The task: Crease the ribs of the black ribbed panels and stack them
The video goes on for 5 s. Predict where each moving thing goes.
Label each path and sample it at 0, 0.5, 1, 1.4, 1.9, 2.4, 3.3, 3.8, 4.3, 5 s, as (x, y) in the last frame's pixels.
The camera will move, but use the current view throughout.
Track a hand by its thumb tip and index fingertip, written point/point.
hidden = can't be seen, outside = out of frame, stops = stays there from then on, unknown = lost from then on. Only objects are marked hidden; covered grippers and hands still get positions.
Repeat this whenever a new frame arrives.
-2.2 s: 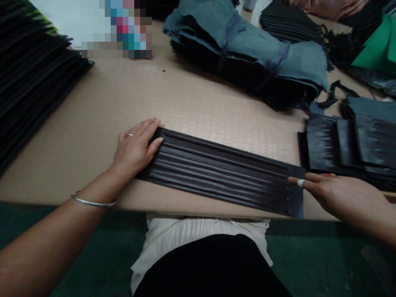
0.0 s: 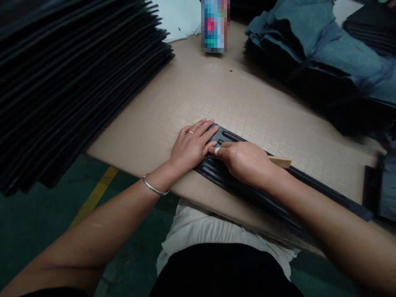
black ribbed panel: (269, 181) (266, 182) (272, 186) (276, 186) (270, 182) (267, 179) (275, 184) (272, 182) (276, 189) (276, 187)
wooden creasing tool: (272, 160) outside (319, 205) (265, 191) (348, 245) outside (274, 173) outside (342, 231) (264, 202)
right hand: (221, 155)/(215, 157) (324, 209)/(294, 199) (379, 247)/(335, 221) (220, 175)/(208, 159) (282, 213)/(259, 191) outside/(350, 241) (220, 168)/(213, 166) (326, 228)/(296, 213) unknown

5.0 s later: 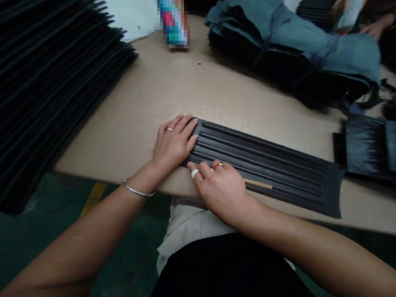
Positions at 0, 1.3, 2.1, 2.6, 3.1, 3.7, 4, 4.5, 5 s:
black ribbed panel: (260, 167) (217, 163) (218, 164) (218, 164) (226, 165) (222, 166) (225, 169) (227, 163) (228, 164)
wooden creasing tool: (249, 181) (328, 172) (306, 150) (335, 141) (316, 176) (305, 161) (313, 144) (329, 220) (328, 220)
left hand: (197, 136)/(199, 121) (220, 160)/(228, 139) (260, 176)/(267, 153) (260, 174)/(265, 153) (285, 181)/(292, 162) (287, 181)/(292, 162) (288, 181)/(291, 161) (277, 150)/(267, 146) unknown
right hand: (200, 178)/(192, 166) (326, 173)/(326, 177) (308, 157)/(305, 160) (342, 144)/(336, 149) (312, 184)/(311, 187) (305, 167)/(306, 168) (306, 155)/(317, 150) (336, 201)/(336, 207) (332, 198)/(331, 205)

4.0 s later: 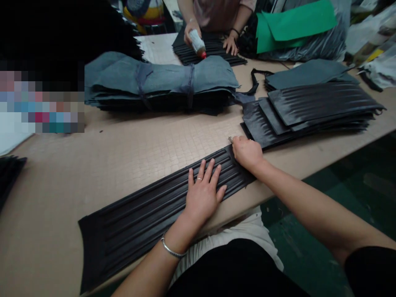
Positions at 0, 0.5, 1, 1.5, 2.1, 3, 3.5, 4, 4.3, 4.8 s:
black ribbed panel: (173, 210) (177, 201) (173, 204) (169, 207) (156, 218) (163, 215) (188, 195) (180, 199) (186, 203) (179, 221)
wooden creasing tool: (232, 141) (277, 192) (277, 192) (278, 189) (225, 156) (295, 206) (279, 185) (266, 167) (254, 224) (238, 216)
left hand: (225, 187)/(221, 167) (199, 169)/(193, 169) unknown
right hand: (233, 152)/(238, 144) (273, 173)/(275, 178) (270, 172)/(273, 177) (267, 168)/(273, 175) (227, 160)/(230, 163) (288, 182)/(293, 190) unknown

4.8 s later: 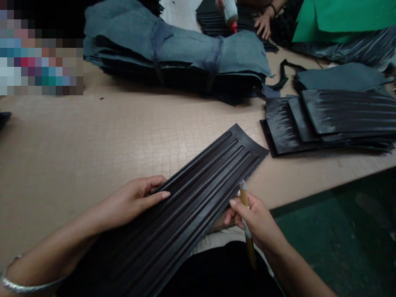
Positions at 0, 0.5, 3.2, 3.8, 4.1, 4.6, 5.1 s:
black ribbed panel: (356, 111) (356, 111) (372, 130) (212, 178) (201, 185) (177, 195) (169, 193)
wooden creasing tool: (247, 223) (243, 222) (237, 174) (281, 184) (248, 213) (272, 191) (215, 186)
left hand: (170, 195)/(169, 200) (172, 194)/(174, 201) (146, 155)/(160, 155) (161, 190)/(158, 169) (103, 201)/(105, 179) (146, 200)/(145, 176) (175, 184)/(178, 170)
right hand: (229, 198)/(231, 204) (224, 197)/(229, 203) (221, 163)/(221, 163) (270, 174)/(260, 160) (233, 208)/(218, 191) (274, 188)/(267, 170) (199, 183)/(187, 172)

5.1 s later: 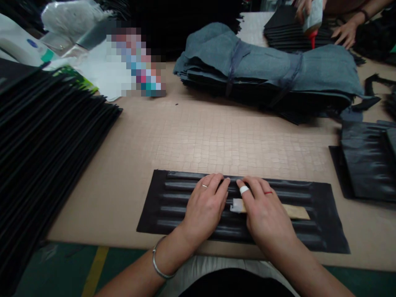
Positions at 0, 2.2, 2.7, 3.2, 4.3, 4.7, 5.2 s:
black ribbed panel: (241, 210) (239, 214) (225, 210) (236, 206) (239, 185) (232, 185) (230, 183)
wooden creasing tool: (269, 210) hidden (215, 191) (352, 217) (277, 247) (290, 248) (343, 258)
left hand: (226, 193)/(231, 180) (167, 188)/(174, 178) (173, 188)/(183, 177) (173, 193)/(176, 177) (228, 231)/(238, 214) (225, 227)/(237, 215) (224, 225)/(237, 213)

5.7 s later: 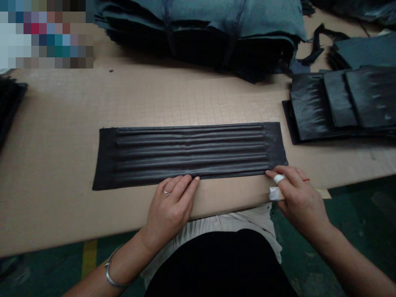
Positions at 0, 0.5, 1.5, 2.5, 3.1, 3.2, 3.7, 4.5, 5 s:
black ribbed panel: (191, 153) (206, 153) (203, 156) (198, 151) (188, 152) (186, 152) (205, 154) (200, 173) (179, 176)
wooden creasing tool: (299, 194) (236, 197) (238, 195) (219, 199) (258, 200) (276, 202) (290, 161) (187, 135) (159, 131)
left hand: (190, 192)/(200, 179) (190, 196)/(195, 181) (160, 198)/(166, 183) (163, 199)/(172, 183) (166, 192)/(175, 178) (166, 192)/(175, 178) (140, 139)/(141, 122) (127, 163)/(119, 141) (129, 164)/(115, 141)
right hand: (282, 188)/(268, 173) (219, 193)/(203, 180) (222, 191)/(206, 182) (200, 196)/(186, 184) (244, 196)/(227, 180) (264, 200)/(245, 181) (274, 152)/(264, 132) (182, 140)/(194, 143) (124, 142)/(135, 141)

